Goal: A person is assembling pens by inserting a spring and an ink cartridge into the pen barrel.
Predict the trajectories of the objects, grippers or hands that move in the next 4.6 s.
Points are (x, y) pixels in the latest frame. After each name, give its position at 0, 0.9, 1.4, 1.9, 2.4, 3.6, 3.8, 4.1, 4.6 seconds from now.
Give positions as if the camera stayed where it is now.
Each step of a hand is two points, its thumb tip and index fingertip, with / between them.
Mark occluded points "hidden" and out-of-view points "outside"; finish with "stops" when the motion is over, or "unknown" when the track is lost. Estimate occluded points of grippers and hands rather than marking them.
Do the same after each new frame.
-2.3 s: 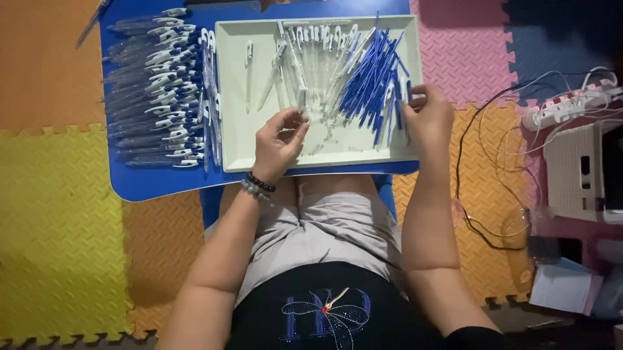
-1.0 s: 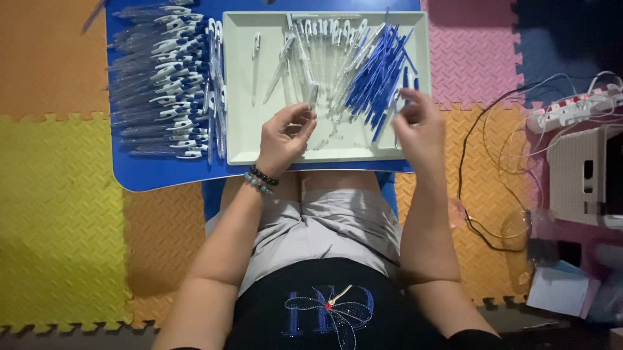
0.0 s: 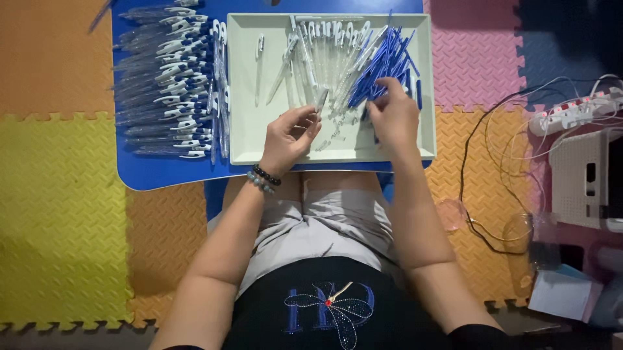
clear pen barrel with white clip: (319, 107) (324, 115) (323, 112) (316, 105) (318, 107) (323, 117) stops
blue ink cartridge: (375, 95) (357, 79) hidden hidden hidden hidden hidden hidden hidden
short blue pen plunger: hidden hidden hidden hidden (384, 109) (362, 98) (355, 96) (355, 99) (351, 101)
right hand: (370, 107)/(378, 84) (364, 70)/(377, 47) (392, 75)/(393, 67) (386, 118)/(389, 113) (377, 111)/(389, 106) (369, 97)/(370, 90) (370, 92)/(368, 89) (368, 91)/(367, 88) (358, 93)/(362, 79)

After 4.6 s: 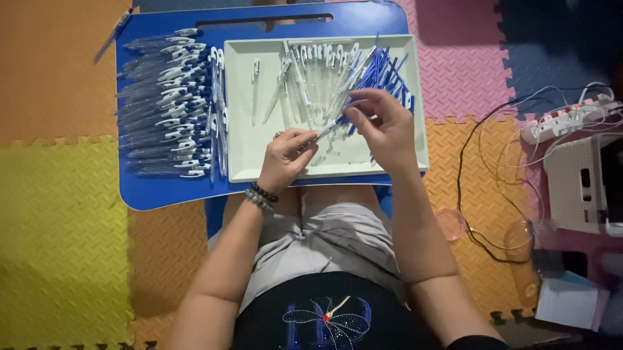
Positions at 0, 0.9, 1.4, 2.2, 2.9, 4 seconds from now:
clear pen barrel with white clip: (319, 135) (318, 129) (317, 129) (318, 131) (318, 125) (251, 89)
short blue pen plunger: (342, 118) (335, 109) (336, 113) (336, 114) (333, 106) hidden
left hand: (316, 146)/(319, 131) (315, 142)/(316, 128) (311, 140)/(314, 127) (313, 139)/(316, 127) (315, 141)/(314, 125) (250, 101)/(252, 85)
right hand: (348, 110)/(351, 97) (338, 107)/(342, 90) (337, 113)/(339, 111) (339, 110)/(340, 109) (319, 128)/(331, 96) (348, 118)/(355, 99)

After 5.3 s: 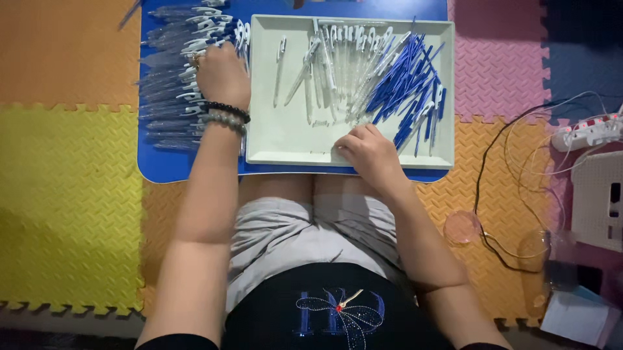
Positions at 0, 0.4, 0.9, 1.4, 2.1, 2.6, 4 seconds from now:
clear pen barrel with white clip: (239, 49) (247, 33) (244, 32) (215, 38) hidden hidden hidden
clear pen barrel with white clip: (278, 71) (278, 71) (278, 71) (278, 71) (279, 64) (308, 73) (336, 113)
small metal spring: hidden hidden hidden hidden hidden (356, 116) (367, 100)
left hand: (238, 60)/(231, 59) (245, 45)/(244, 29) (239, 26)/(256, 24) (212, 37)/(214, 34) (282, 67)/(272, 63) (300, 89)/(307, 76) (329, 122)/(335, 112)
right hand: (341, 146)/(341, 147) (341, 147)/(341, 147) (339, 149)/(340, 148) (339, 149)/(340, 148) (347, 139)/(346, 148) (368, 122)/(361, 114) (371, 98)/(379, 93)

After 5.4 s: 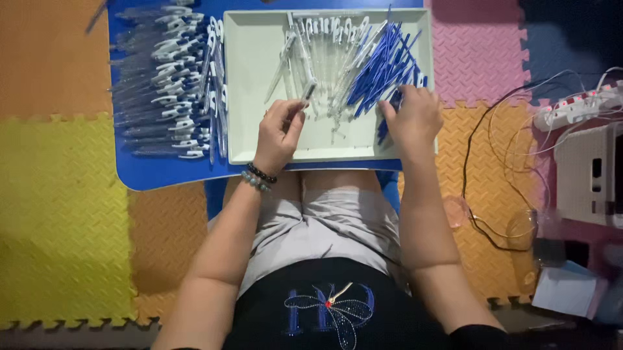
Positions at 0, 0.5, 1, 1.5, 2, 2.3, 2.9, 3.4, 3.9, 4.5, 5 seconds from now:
clear pen barrel with white clip: (306, 99) (306, 99) (306, 100) (304, 104) (287, 95) (297, 101) (300, 104) (301, 106) (309, 109) (314, 113) (315, 114)
short blue pen plunger: hidden (387, 103) (388, 104) (331, 111) (309, 117) (314, 114) (317, 116) (322, 109) (338, 99) (346, 101) (343, 95)
left hand: (300, 112)/(305, 104) (301, 113)/(305, 106) (301, 112)/(305, 106) (306, 117)/(308, 110) (296, 108)/(296, 104) (304, 115)/(303, 111) (304, 117)/(308, 114) (307, 118)/(310, 113) (305, 117)/(309, 102) (312, 123)/(316, 107) (312, 122)/(317, 108)
right hand: (384, 105)/(400, 91) (387, 115)/(396, 91) (382, 109)/(390, 87) (333, 124)/(333, 95) (317, 134)/(318, 115) (320, 119)/(323, 108) (329, 108)/(326, 107) (316, 114)/(314, 109) (350, 102)/(346, 96) (359, 94)/(360, 92) (349, 85)/(358, 81)

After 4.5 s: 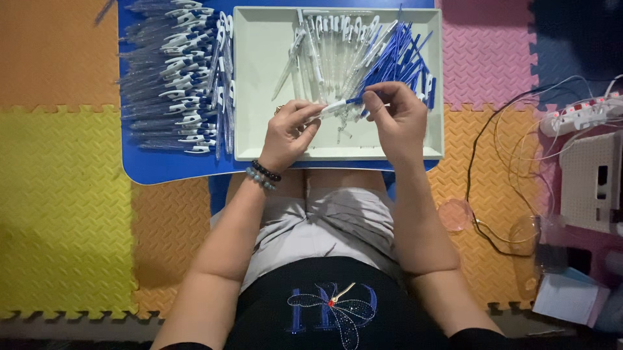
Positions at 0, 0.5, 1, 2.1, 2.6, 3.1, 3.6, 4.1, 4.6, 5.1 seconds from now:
clear pen barrel with white clip: (322, 111) (323, 111) (323, 111) (336, 113) stops
short blue pen plunger: (355, 99) (352, 94) (350, 95) (367, 86) (365, 90) (365, 93) (364, 98) (366, 96) (366, 106) (368, 99)
right hand: (369, 93)/(369, 90) (359, 84)/(368, 79) (352, 89)/(357, 84) (375, 79)/(378, 72) (366, 86)/(375, 73) (367, 87)/(376, 78) (366, 88)/(377, 87) (368, 94)/(375, 83) (369, 91)/(380, 88) (369, 103)/(378, 86)

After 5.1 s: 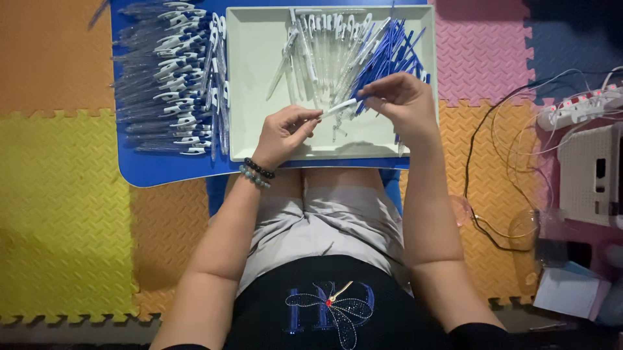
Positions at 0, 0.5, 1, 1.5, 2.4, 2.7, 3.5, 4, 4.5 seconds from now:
clear pen barrel with white clip: (326, 113) (313, 101) (302, 93) (309, 98) (318, 107) (318, 107) (319, 107) (304, 107) (304, 108)
short blue pen plunger: (362, 97) (380, 108) hidden hidden hidden hidden hidden hidden hidden
blue ink cartridge: hidden hidden (396, 56) (393, 61) (363, 53) (351, 61) (328, 96) hidden hidden
left hand: (316, 120)/(321, 110) (306, 113)/(312, 96) (300, 109)/(300, 92) (305, 115)/(308, 100) (308, 121)/(315, 104) (308, 121)/(317, 105) (309, 121)/(318, 104) (301, 118)/(303, 94) (301, 119)/(302, 89)
right hand: (364, 101)/(372, 84) (384, 103)/(377, 88) (390, 61)/(397, 66) (390, 68)/(395, 69) (342, 76)/(351, 63) (336, 82)/(365, 40) (353, 84)/(353, 68) (386, 126)/(380, 123) (361, 116)/(361, 111)

